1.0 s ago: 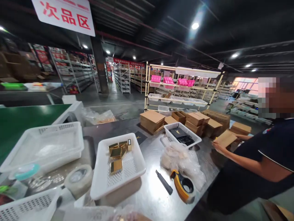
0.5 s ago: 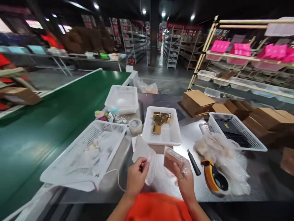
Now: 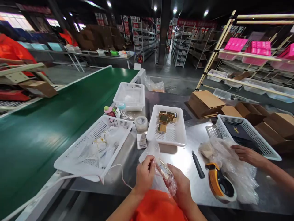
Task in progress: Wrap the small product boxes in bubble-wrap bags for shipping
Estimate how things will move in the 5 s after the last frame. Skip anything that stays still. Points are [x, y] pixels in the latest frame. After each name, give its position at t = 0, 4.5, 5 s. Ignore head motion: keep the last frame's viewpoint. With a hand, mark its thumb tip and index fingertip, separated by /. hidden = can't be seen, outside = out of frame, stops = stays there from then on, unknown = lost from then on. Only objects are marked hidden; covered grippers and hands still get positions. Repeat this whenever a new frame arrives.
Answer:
small gold box: hidden [162, 124] [177, 130]
right hand: [168, 176]/[167, 165] [161, 130]/[160, 123] [181, 130]/[177, 128]

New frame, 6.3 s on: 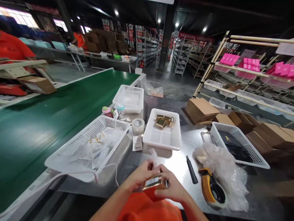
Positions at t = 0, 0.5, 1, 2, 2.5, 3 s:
small gold box: [154, 182] [165, 175] [167, 166] [164, 159] [163, 156] [168, 157]
bubble-wrap bag: [154, 160] [138, 163] [152, 161] [158, 154] [161, 154] [168, 162]
left hand: [161, 170]/[158, 167] [152, 160]/[144, 162] [151, 163]/[148, 163] [162, 169]/[165, 171] [165, 167]/[167, 171] [162, 168]/[158, 160]
right hand: [155, 195]/[152, 185] [167, 171]/[160, 161] [164, 168]/[165, 160] [164, 165]/[165, 171] unknown

